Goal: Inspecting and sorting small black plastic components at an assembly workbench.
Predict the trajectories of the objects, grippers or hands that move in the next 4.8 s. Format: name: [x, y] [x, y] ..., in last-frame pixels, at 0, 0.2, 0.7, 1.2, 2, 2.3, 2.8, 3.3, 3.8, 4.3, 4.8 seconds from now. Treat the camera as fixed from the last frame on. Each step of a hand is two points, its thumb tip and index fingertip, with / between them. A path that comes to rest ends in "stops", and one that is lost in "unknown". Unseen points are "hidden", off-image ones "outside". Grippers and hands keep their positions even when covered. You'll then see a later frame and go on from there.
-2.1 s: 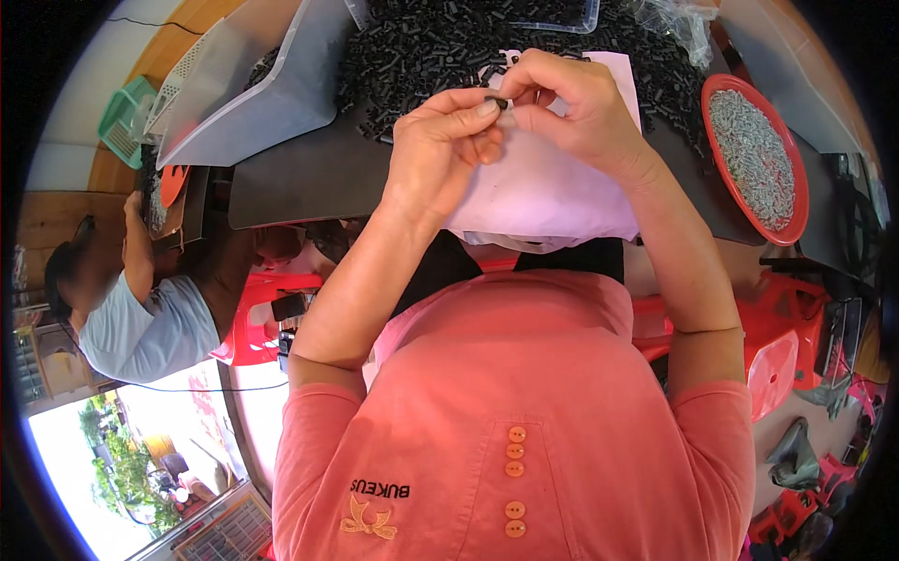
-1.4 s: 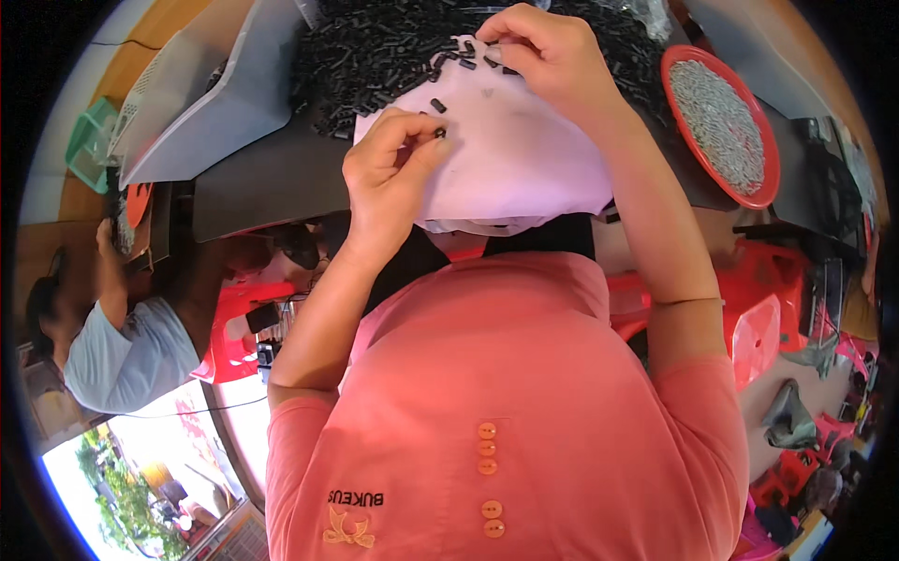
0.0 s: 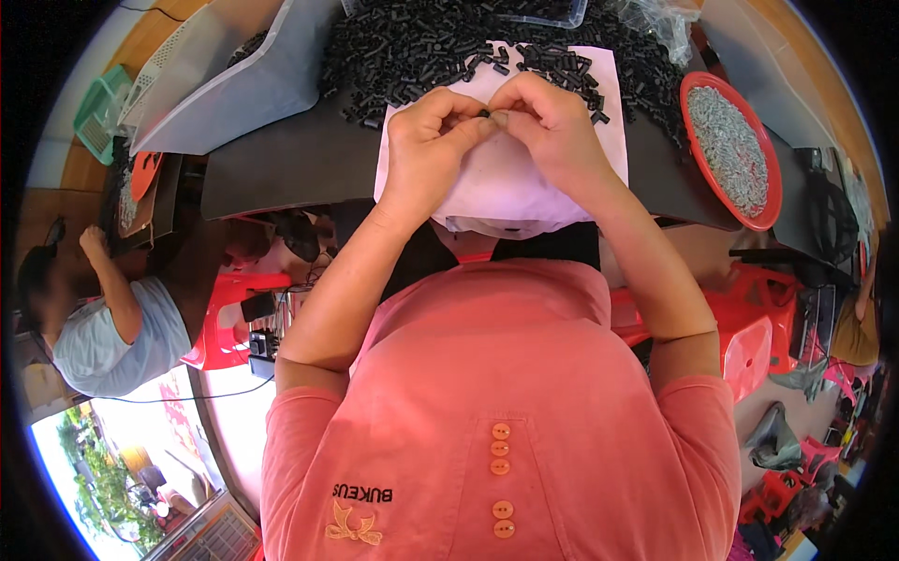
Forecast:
small black plastic component: [483, 114] [470, 103] [453, 97] [479, 112] [469, 107] [470, 108] [471, 114] [472, 114] [474, 115] [475, 113] [448, 97]
left hand: [485, 126]/[484, 115] [477, 114]/[471, 109] [457, 103]/[454, 94] [485, 123]/[480, 111] [471, 118]/[468, 113] [469, 116]/[468, 110] [472, 124]/[471, 117] [474, 124]/[473, 117] [477, 126]/[471, 120] [479, 125]/[474, 120] [449, 106]/[448, 97]
right hand: [503, 119]/[498, 111] [506, 111]/[502, 103] [494, 157]/[491, 148] [496, 107]/[491, 102] [555, 40]/[554, 36] [534, 47]/[528, 40] [514, 49]/[496, 36] [530, 41]/[518, 37] [535, 46]/[527, 41] [534, 44]/[530, 41] [506, 129]/[493, 122]

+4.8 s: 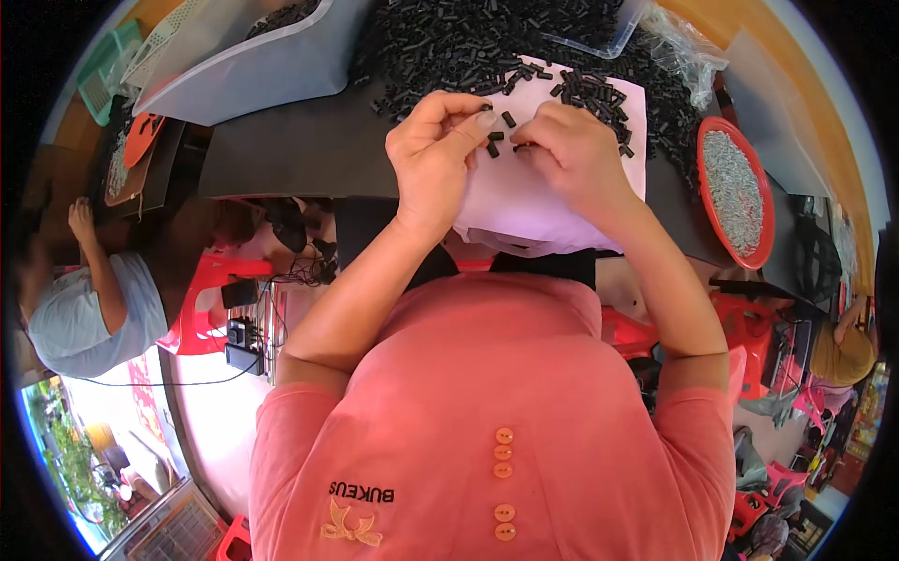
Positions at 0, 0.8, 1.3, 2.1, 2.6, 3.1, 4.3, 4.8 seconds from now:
small black plastic component: [486, 108] [511, 104] [514, 103] [497, 114] [494, 113] [496, 117] hidden hidden
left hand: [486, 118]/[486, 108] [512, 115]/[505, 106] [514, 115]/[507, 106] [499, 121]/[496, 114] stops
right hand: [534, 149]/[524, 140] [537, 153]/[530, 143] [533, 148]/[529, 140] [507, 95]/[499, 88] [500, 100]/[491, 97] [504, 106]/[501, 99] [511, 111]/[520, 112] [504, 121]/[508, 116]

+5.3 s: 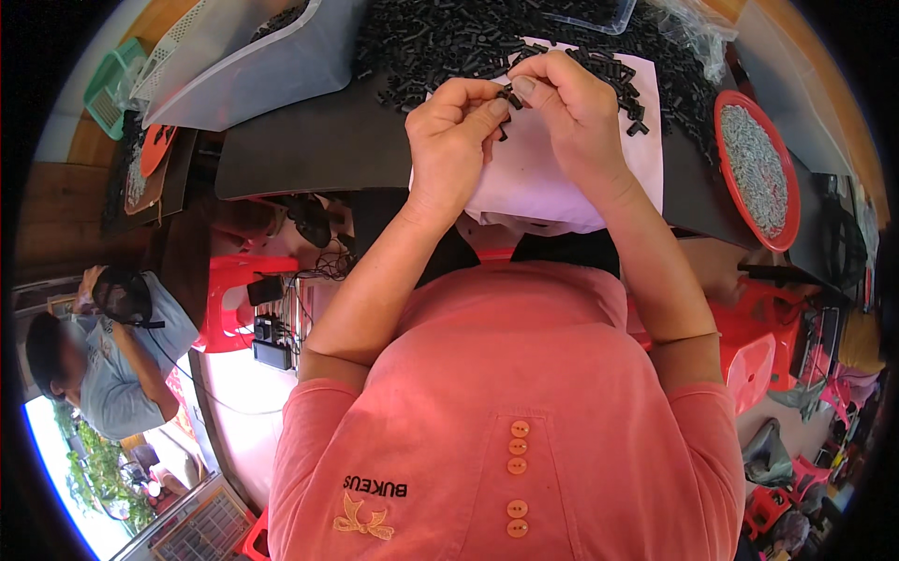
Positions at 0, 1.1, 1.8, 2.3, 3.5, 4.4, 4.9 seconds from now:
left hand: [500, 102]/[504, 96] [496, 104]/[501, 99] [494, 100]/[499, 97] [503, 109]/[505, 117] [502, 88]/[505, 78] [556, 76]/[548, 85] [562, 74]/[564, 92]
right hand: [527, 85]/[522, 78] [527, 99]/[505, 78] [506, 112]/[506, 85] [498, 123]/[517, 113] [594, 78]/[598, 68] [584, 89]/[589, 75] [595, 93]/[590, 82]

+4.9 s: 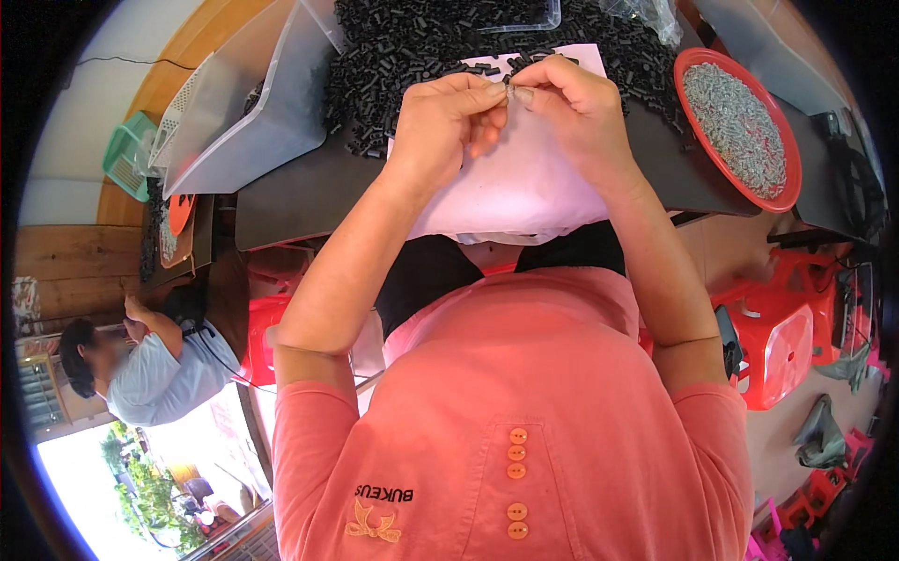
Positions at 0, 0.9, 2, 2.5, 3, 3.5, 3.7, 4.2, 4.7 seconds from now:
small black plastic component: hidden hidden hidden hidden hidden [526, 93] [531, 95] [520, 112] [483, 163]
left hand: [493, 86]/[501, 102] [510, 100]/[511, 106] [546, 114]/[546, 97] [536, 111]/[536, 85] [516, 97]/[536, 73] [512, 101]/[529, 77] [519, 98]/[540, 79] [504, 114]/[525, 102] [465, 168]/[485, 151]
right hand: [532, 95]/[523, 85] [529, 96]/[525, 87] [592, 82]/[593, 79] [569, 159]/[572, 149] [556, 144]/[560, 133] stops

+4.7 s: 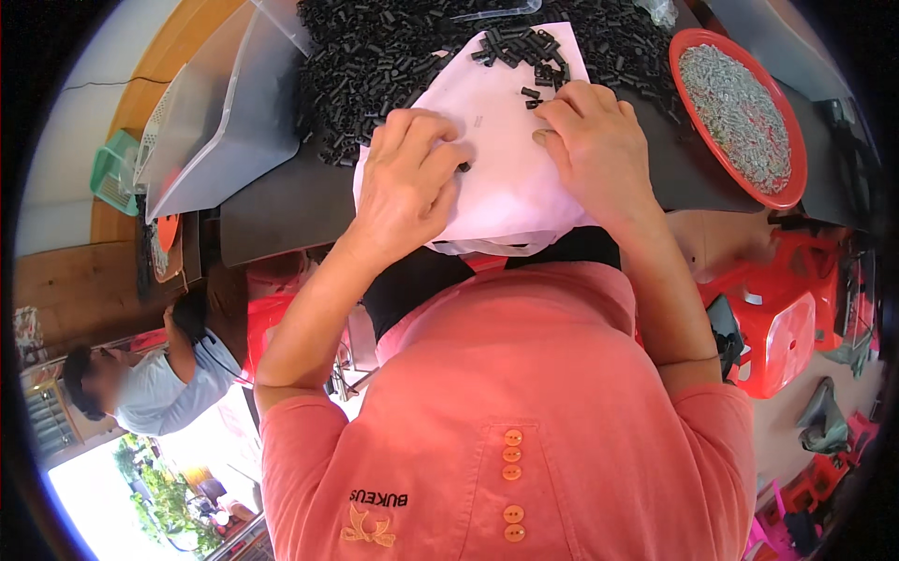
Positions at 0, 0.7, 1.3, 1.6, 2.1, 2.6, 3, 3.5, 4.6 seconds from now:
left hand: [445, 172]/[464, 154] [466, 66]/[489, 57] [458, 78]/[480, 68] [468, 72]/[494, 58] [463, 96]/[487, 80] [467, 110]/[492, 91] [421, 141]/[441, 124] [410, 179]/[422, 164] [425, 134]/[431, 117]
right hand: [540, 140]/[550, 124] [551, 136]/[550, 118] [552, 138]/[548, 117] [550, 137]/[548, 119] [545, 141]/[550, 122] [547, 140]/[550, 121] [554, 136]/[548, 117] [521, 112]/[510, 97] [485, 114]/[479, 109]

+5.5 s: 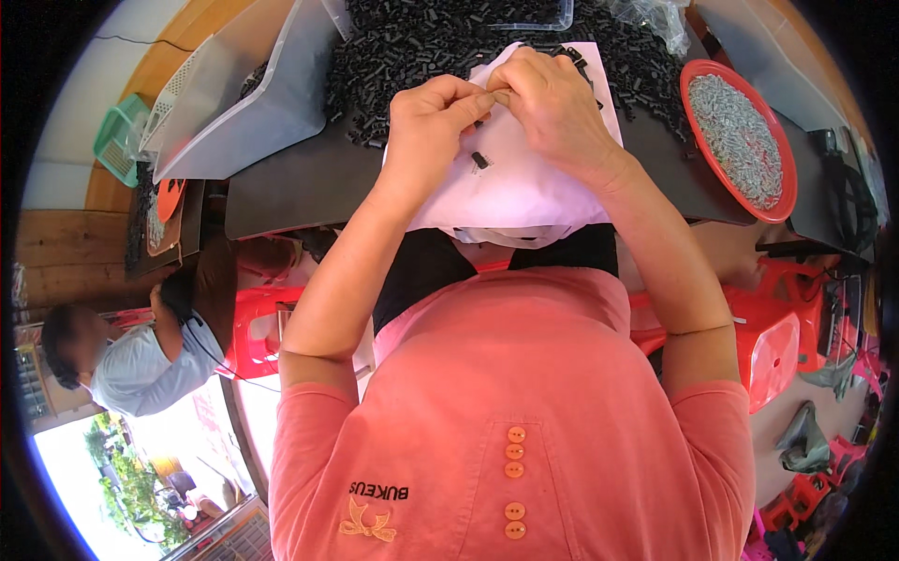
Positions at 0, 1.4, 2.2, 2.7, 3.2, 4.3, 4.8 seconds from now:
left hand: [487, 101]/[488, 106] [486, 85]/[498, 92] [496, 87]/[507, 93] [497, 92]/[504, 96] [497, 94]/[499, 96] [511, 135]/[508, 125] [526, 129]/[521, 121]
right hand: [501, 98]/[498, 88] [524, 89]/[511, 81] [531, 88]/[517, 81] [531, 89]/[513, 80] [528, 91]/[515, 84] [554, 48]/[555, 46] [552, 50]/[558, 50]

